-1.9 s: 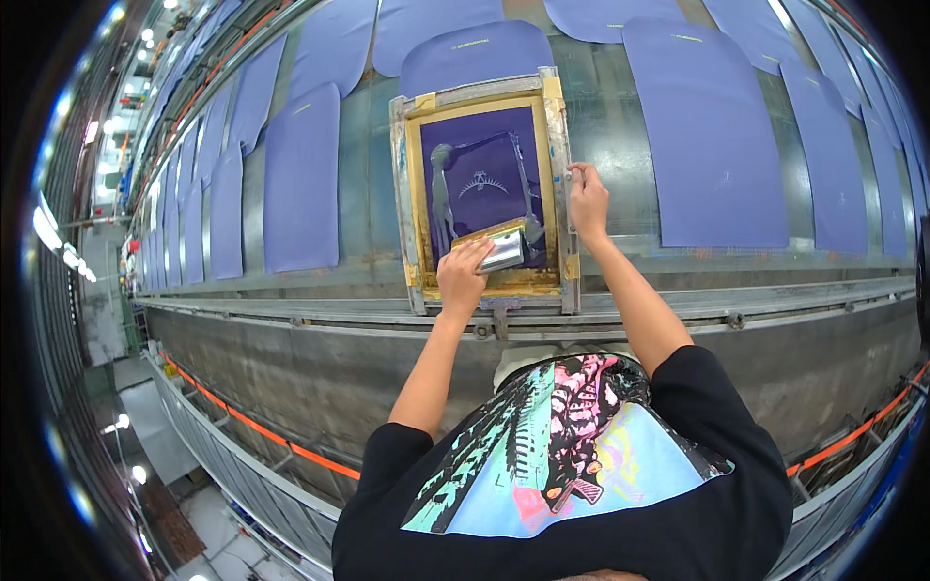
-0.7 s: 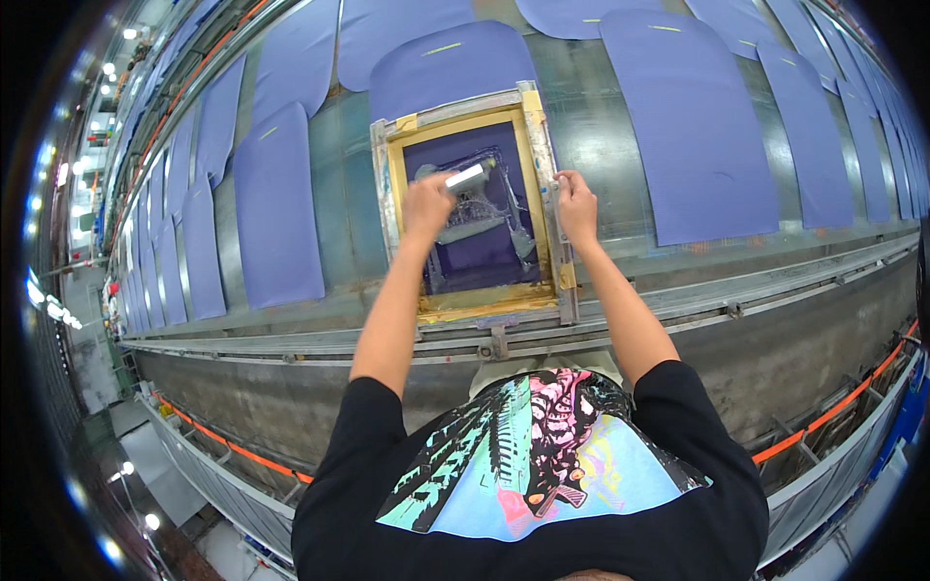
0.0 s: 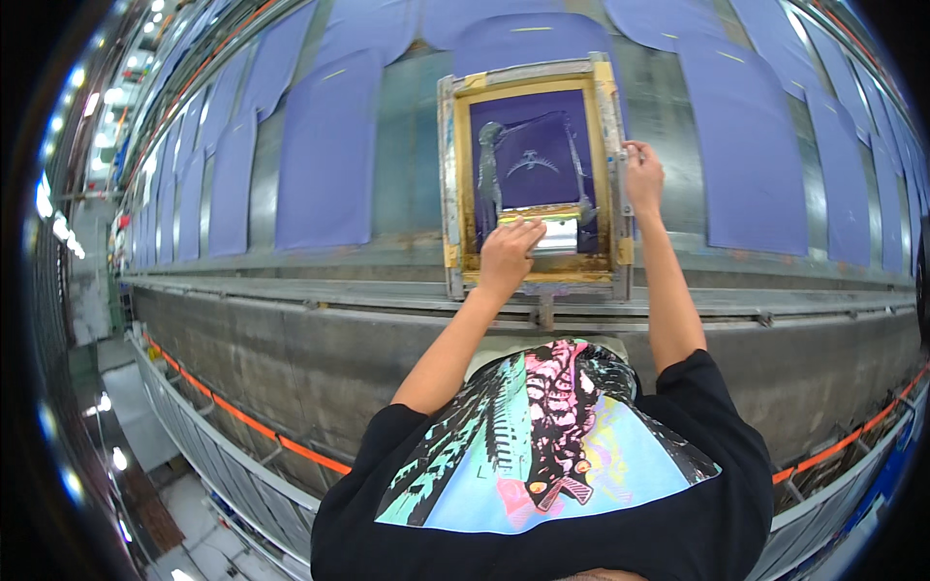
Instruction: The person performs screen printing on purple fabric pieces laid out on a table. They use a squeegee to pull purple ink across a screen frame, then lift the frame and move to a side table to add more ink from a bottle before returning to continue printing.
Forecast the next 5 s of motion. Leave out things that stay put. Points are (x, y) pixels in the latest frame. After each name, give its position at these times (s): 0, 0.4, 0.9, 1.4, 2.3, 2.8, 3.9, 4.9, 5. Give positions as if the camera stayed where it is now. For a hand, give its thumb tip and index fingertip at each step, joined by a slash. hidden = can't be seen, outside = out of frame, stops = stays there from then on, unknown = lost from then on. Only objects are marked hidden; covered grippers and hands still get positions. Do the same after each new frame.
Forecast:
screen printing frame: (533, 177) (373, 179) (367, 194) (362, 190) (362, 188) (294, 196) (250, 209) stops
metal-handled squeegee: (542, 232) (389, 232) (364, 268) (362, 161) (361, 218) (304, 230) (249, 187) (247, 242) (245, 243)
left hand: (527, 252)/(544, 226) (377, 250)/(388, 225) (354, 286)/(363, 267) (348, 170)/(359, 157) (350, 224)/(363, 215) (300, 244)/(303, 225) (242, 197)/(248, 187) (243, 247)/(246, 237) (242, 250)/(243, 238)
right hand: (633, 149)/(627, 148) (456, 149)/(454, 150) (440, 170)/(440, 172) (434, 168)/(435, 169) (434, 164)/(436, 165) (339, 163)/(343, 164) (281, 190)/(285, 190) (276, 185)/(281, 185) (273, 184)/(277, 184)

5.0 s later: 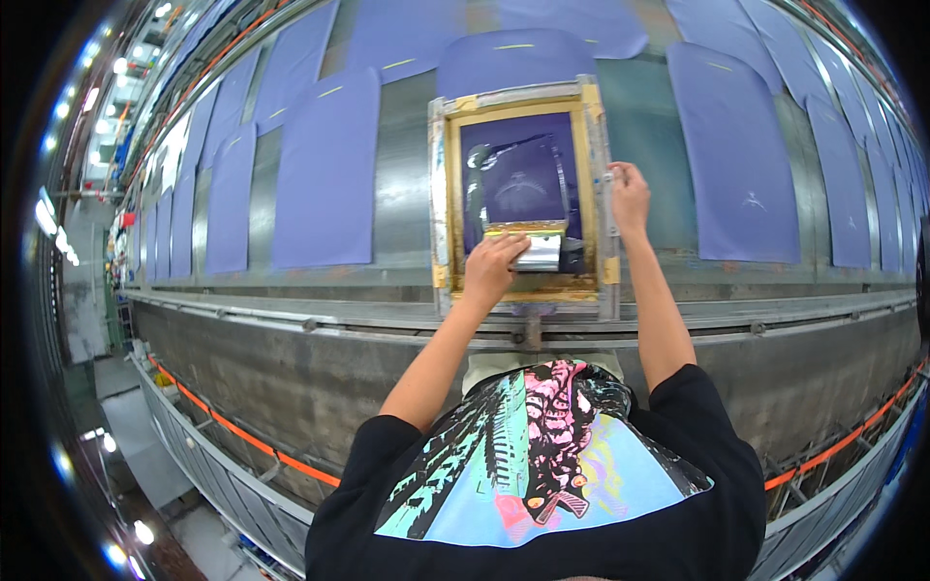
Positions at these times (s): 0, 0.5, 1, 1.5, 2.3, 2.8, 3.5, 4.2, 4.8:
screen printing frame: (522, 195) (340, 209) (323, 216) (323, 216) (322, 213) (252, 223) (231, 236) stops
metal-handled squeegee: (526, 248) (348, 252) (323, 283) (323, 216) (321, 247) (260, 261) (233, 285) (235, 256) (236, 254)
left hand: (508, 259)/(526, 239) (341, 270)/(347, 247) (316, 293)/(323, 276) (310, 226)/(322, 214) (313, 254)/(322, 243) (255, 274)/(259, 257) (228, 294)/(231, 283) (231, 258)/(235, 251) (232, 257)/(237, 250)
right hand: (618, 167)/(612, 169) (411, 183)/(411, 183) (384, 193)/(385, 194) (382, 194)/(385, 196) (383, 191)/(385, 191) (286, 199)/(290, 198) (257, 220)/(262, 219) stops

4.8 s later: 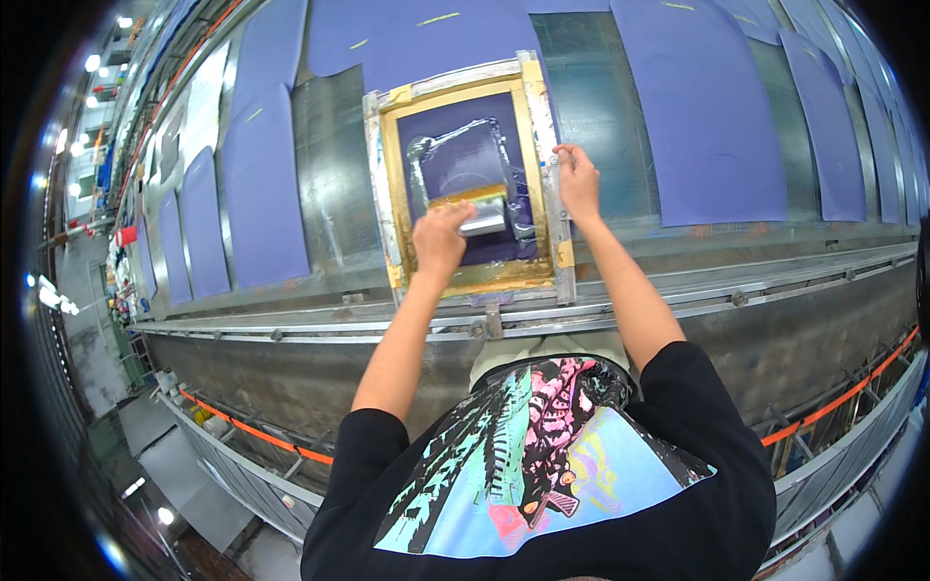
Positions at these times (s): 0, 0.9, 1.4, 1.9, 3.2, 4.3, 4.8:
screen printing frame: (468, 182) (440, 193) (453, 184) (457, 177) (313, 211) (290, 230) (293, 231)
metal-handled squeegee: (469, 214) (457, 253) (464, 259) (458, 189) (339, 262) (291, 227) (284, 196)
left hand: (453, 222)/(473, 207) (454, 275)/(461, 249) (448, 273)/(465, 251) (440, 204)/(457, 188) (332, 280)/(337, 260) (280, 237)/(286, 224) (278, 212)/(282, 196)
right hand: (563, 151)/(560, 151) (547, 161)/(541, 161) (546, 158)/(542, 158) (552, 154)/(548, 157) (380, 178)/(381, 177) (340, 207)/(343, 205) (343, 205)/(346, 203)

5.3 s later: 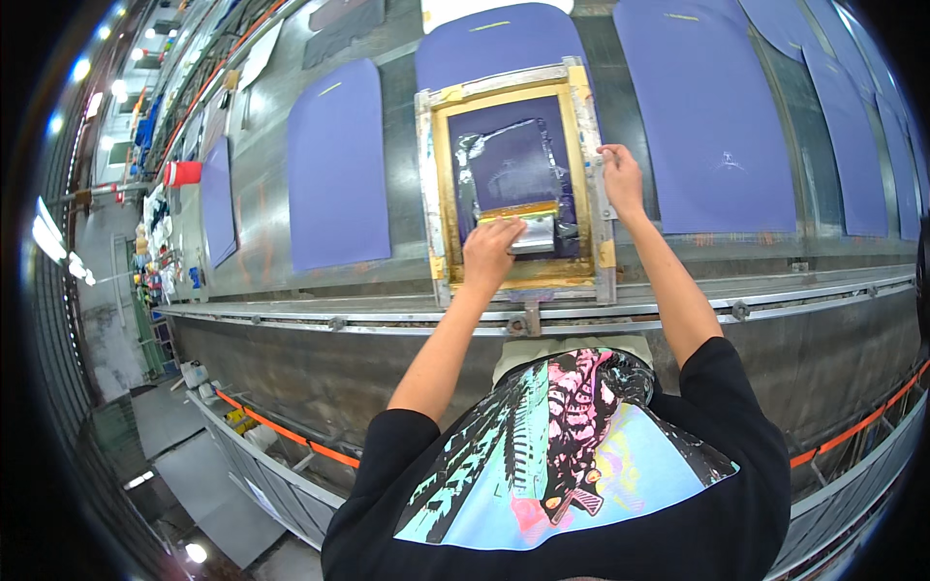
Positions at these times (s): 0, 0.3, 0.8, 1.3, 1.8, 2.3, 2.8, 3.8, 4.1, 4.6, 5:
metal-handled squeegee: (519, 231) (526, 246) (508, 254) (496, 173) (505, 212) (510, 235) (424, 198) (509, 271) (524, 216) (523, 319) (444, 208)
left hand: (504, 244)/(522, 224) (510, 271)/(524, 243) (492, 281)/(504, 253) (480, 192)/(491, 170) (485, 220)/(500, 198) (492, 242)/(512, 227) (435, 216)/(426, 222) (495, 287)/(511, 260) (509, 235)/(514, 213) (502, 332)/(524, 310) (444, 235)/(436, 224)

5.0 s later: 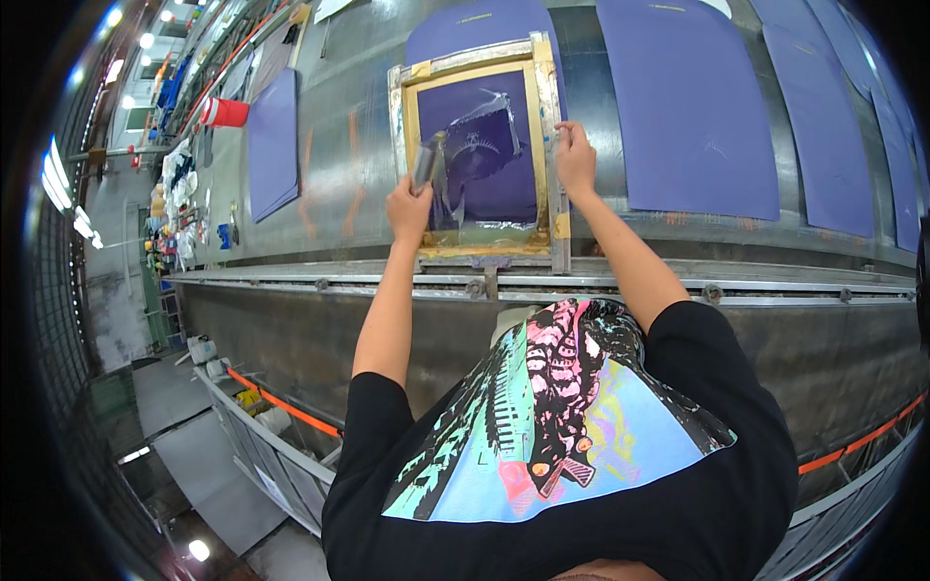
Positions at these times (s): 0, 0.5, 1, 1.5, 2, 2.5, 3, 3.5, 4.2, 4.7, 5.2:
screen printing frame: (478, 153) (479, 148) (480, 153) (481, 150) (487, 144) (482, 146) (478, 149) (469, 143) (284, 316) (274, 371) (245, 381)
metal-handled squeegee: (427, 167) (445, 194) (478, 263) (433, 136) (496, 141) (465, 155) (433, 201) (393, 205) (299, 353) (303, 400) (269, 406)
left hand: (425, 190)/(420, 181) (434, 217)/(434, 198) (463, 273)/(481, 252) (434, 153)/(427, 150) (462, 141)/(488, 136) (448, 174)/(461, 155) (427, 211)/(408, 194) (375, 210)/(383, 201) (290, 358)/(295, 352) (301, 403)/(304, 405) (268, 408)/(274, 411)
right hand: (565, 129)/(560, 128) (565, 129)/(560, 129) (567, 128)/(561, 127) (564, 129)/(560, 127) (564, 132)/(560, 131) (564, 129)/(560, 128) (566, 127)/(562, 125) (548, 112)/(541, 110) (280, 275)/(282, 275) (249, 339)/(250, 340) (205, 364)/(199, 364)

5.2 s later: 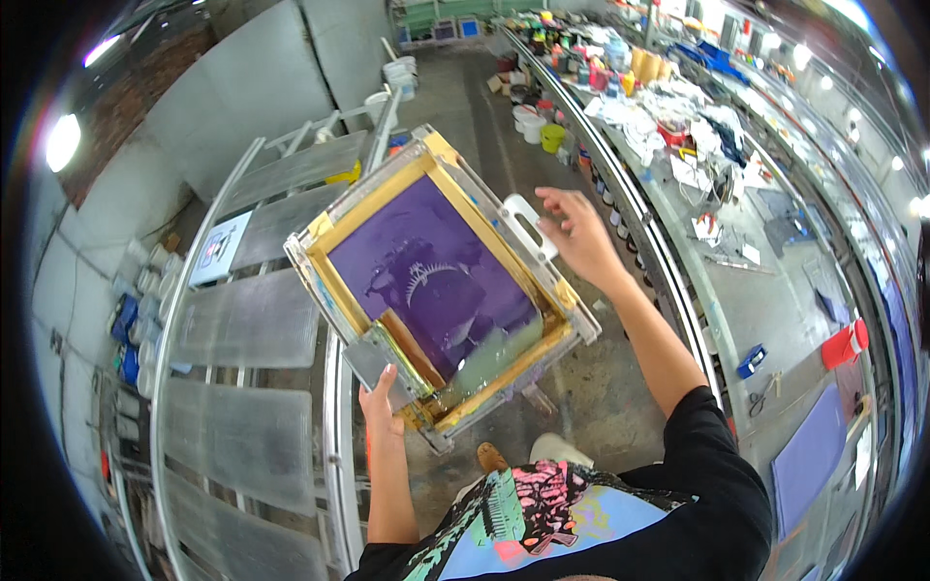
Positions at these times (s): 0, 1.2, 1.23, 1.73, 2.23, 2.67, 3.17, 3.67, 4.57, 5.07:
screen printing frame: (439, 288) (453, 220) (457, 213) (454, 157) (436, 163) (432, 151) (435, 151) (427, 119) (457, 92) (479, 81)
metal-handled squeegee: (391, 362) (425, 259) (429, 250) (430, 182) (422, 187) (419, 174) (425, 168) (420, 131) (442, 100) (462, 85)
left hand: (391, 367)/(378, 365) (424, 257)/(421, 259) (425, 248)/(422, 250) (427, 179)/(428, 183) (421, 183)/(416, 187) (421, 171)/(418, 175) (438, 171)/(430, 173) (433, 135)/(427, 131) (441, 98)/(440, 101) (462, 84)/(461, 85)
right hand: (539, 228)/(536, 201) (532, 190)/(511, 189) (530, 177)/(510, 176) (535, 93)/(530, 91) (522, 94)/(517, 93) (503, 99)/(498, 99) (474, 112)/(469, 109) (519, 163)/(520, 163) (491, 84)/(488, 91) (498, 85)/(497, 90)

